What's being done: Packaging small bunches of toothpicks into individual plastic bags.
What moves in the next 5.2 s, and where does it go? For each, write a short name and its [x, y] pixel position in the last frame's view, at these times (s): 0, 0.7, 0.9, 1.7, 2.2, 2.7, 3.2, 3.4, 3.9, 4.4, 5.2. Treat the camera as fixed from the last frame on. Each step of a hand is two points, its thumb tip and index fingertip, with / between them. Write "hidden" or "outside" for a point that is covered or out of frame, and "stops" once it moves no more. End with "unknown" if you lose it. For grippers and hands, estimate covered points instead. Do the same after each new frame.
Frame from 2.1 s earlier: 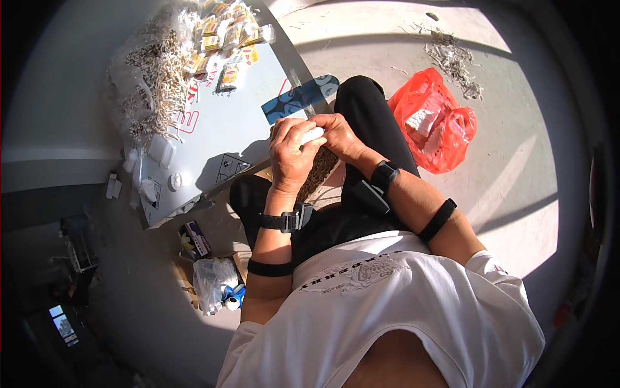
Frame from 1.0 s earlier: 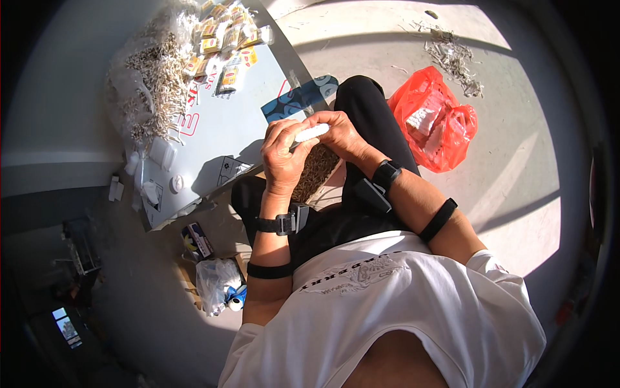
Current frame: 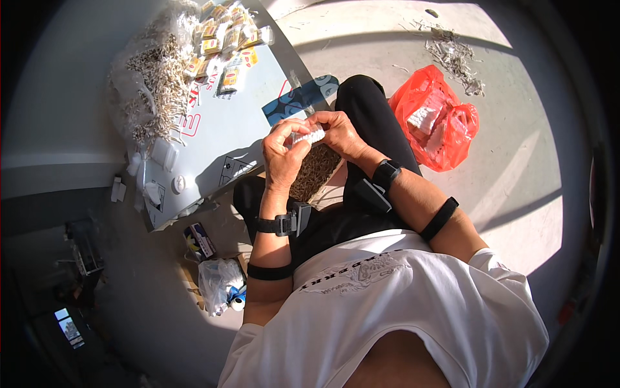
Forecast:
filled swab packet with yellow label: [308, 136] [308, 135] [309, 135] [309, 138] [314, 135] [316, 135] [313, 136] [313, 135] [305, 122] [286, 111] hidden
left hand: [306, 139]/[306, 134] [305, 139]/[303, 135] [304, 138]/[302, 134] [319, 139]/[310, 135] [319, 141]/[317, 125] [324, 139]/[319, 125] [317, 141]/[313, 124] [319, 141]/[315, 124] [303, 129]/[300, 114] [272, 114]/[259, 98] [324, 103]/[305, 80]
right hand: [306, 139]/[302, 129] [305, 137]/[304, 129] [304, 137]/[304, 130] [306, 138]/[305, 130] [307, 137]/[305, 131] [308, 140]/[305, 133] [306, 137]/[304, 131] [307, 136]/[304, 130] [312, 129]/[307, 109] [324, 115]/[324, 108] [329, 106]/[329, 104]

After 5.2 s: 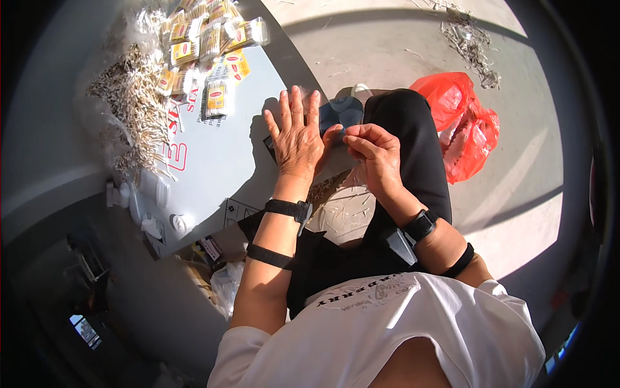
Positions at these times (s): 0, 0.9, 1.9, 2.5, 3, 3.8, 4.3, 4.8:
filled swab packet with yellow label: hidden [293, 149] [300, 184] [311, 164] [307, 164] [310, 172] [310, 180] [314, 173]
left hand: [339, 125]/[314, 92] [300, 157]/[286, 145] [301, 190]/[290, 184] [301, 163]/[304, 158] [294, 161]/[301, 156] [293, 172]/[295, 169] [301, 176]/[300, 179] [298, 166]/[298, 168]
right hand: [348, 138]/[348, 134] [304, 158]/[306, 147] [309, 194]/[302, 187] [308, 163]/[315, 159] [313, 162]/[317, 158] [319, 168]/[318, 162] [318, 170]/[317, 169] [319, 163]/[321, 159]

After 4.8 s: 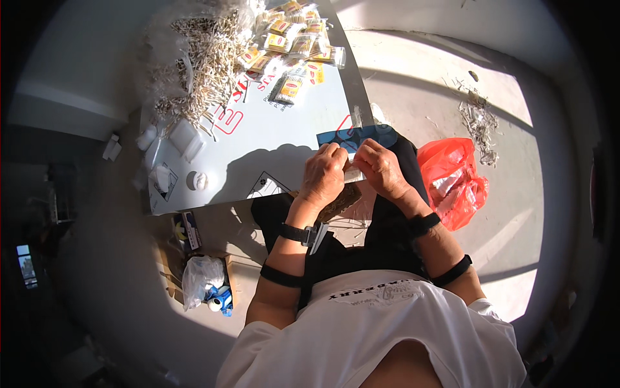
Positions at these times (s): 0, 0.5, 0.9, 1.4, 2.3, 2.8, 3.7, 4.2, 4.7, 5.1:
filled swab packet with yellow label: [353, 170] [348, 156] [339, 148] [328, 143] [290, 33] stops
empty clear plastic bag: hidden hidden hidden hidden hidden hidden [182, 137] [192, 135] [179, 132] [182, 123]
left hand: [339, 162]/[340, 163] [341, 159]/[335, 134] [351, 177]/[336, 143] [297, 148]/[288, 132] [304, 152]/[293, 134] [303, 153]/[296, 135] [256, 139]/[249, 138] [200, 145]/[196, 148] [185, 136]/[183, 139] [198, 123]/[193, 127]
right hand: [356, 164]/[360, 161] [342, 143]/[344, 148] [346, 148]/[351, 149] [347, 136]/[350, 138] [279, 79]/[277, 80] [318, 146]/[313, 135] unknown

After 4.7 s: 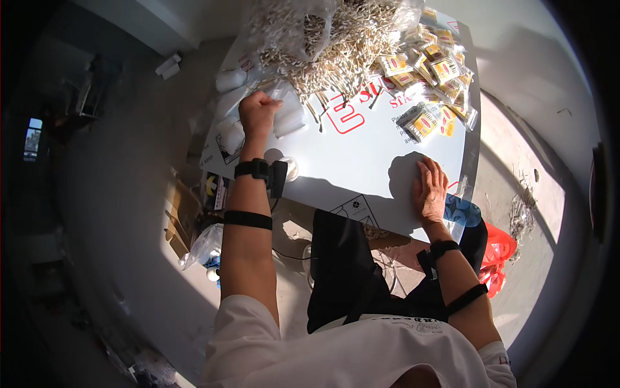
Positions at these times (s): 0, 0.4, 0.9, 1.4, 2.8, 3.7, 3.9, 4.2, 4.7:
empty clear plastic bag: [279, 97] [304, 97] [404, 191] [406, 187] [397, 230] [399, 230] [403, 237] [411, 244] [416, 241]
left hand: [280, 102]/[276, 105] [315, 104]/[309, 106] [404, 204]/[401, 201] [292, 158]/[293, 157] [392, 221]/[386, 225] [389, 217]/[386, 215] [394, 222]/[392, 217] [409, 227]/[408, 228] [402, 215]/[407, 208]
right hand: [420, 182]/[421, 162] [422, 179]/[423, 163] [411, 185]/[404, 183] [410, 188]/[403, 186] [398, 217]/[399, 225] [401, 220]/[400, 225] [407, 223]/[405, 231] [416, 224]/[414, 233] [419, 220]/[422, 225]

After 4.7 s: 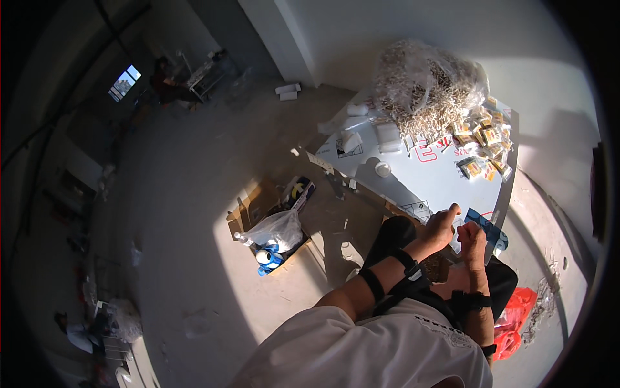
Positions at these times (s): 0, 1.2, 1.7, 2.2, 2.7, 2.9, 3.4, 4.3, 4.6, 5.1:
empty clear plastic bag: [457, 236] [484, 248] [502, 240] [505, 244] [500, 245] [501, 248] [492, 242] [491, 238] [493, 239] [495, 244]
left hand: [449, 222]/[453, 215] [478, 235]/[476, 233] [496, 232]/[498, 228] [503, 236]/[505, 232] [498, 231]/[499, 230] [501, 228]/[503, 228] [490, 225]/[490, 227] [466, 214]/[467, 210] [420, 204]/[420, 200] [367, 164]/[364, 165]
right hand: [460, 225]/[462, 234] [475, 252]/[473, 252] [501, 245]/[499, 248] [501, 249]/[498, 251] [495, 246]/[493, 249] [492, 245]/[490, 248] [482, 244]/[481, 247] [489, 247]/[487, 257] [491, 247]/[491, 253] [445, 238]/[448, 238]

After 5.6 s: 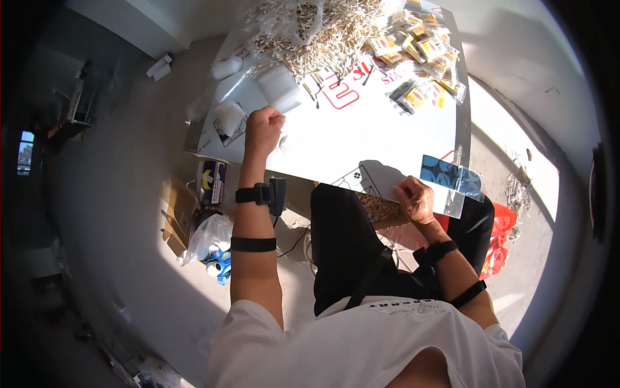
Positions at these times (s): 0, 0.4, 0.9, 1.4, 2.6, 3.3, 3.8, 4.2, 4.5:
small bunch of wooden swabs: [312, 89] [316, 74] [331, 80] [382, 129] [403, 147] stops
single wooden swab: hidden hidden hidden [342, 93] [339, 87] [382, 147] [402, 151] stops
dark-stemmed swab: [368, 75] [368, 75] [368, 75] [368, 75] [368, 75] [364, 74] [361, 74] [375, 189] hidden
left hand: [288, 117]/[284, 119] [322, 82]/[306, 82] [332, 96]/[328, 98] [374, 128]/[373, 127] [363, 102]/[362, 96] [373, 135]/[375, 131] [366, 89]/[367, 84] [365, 187]/[368, 185] [341, 131]/[340, 124]
right hand: [396, 189]/[402, 188] [388, 178]/[396, 180] [388, 178]/[394, 179] [389, 177]/[395, 174] [404, 169]/[417, 147] [402, 167]/[415, 145] [403, 164]/[413, 147] [407, 163]/[416, 147] [409, 163]/[417, 147]

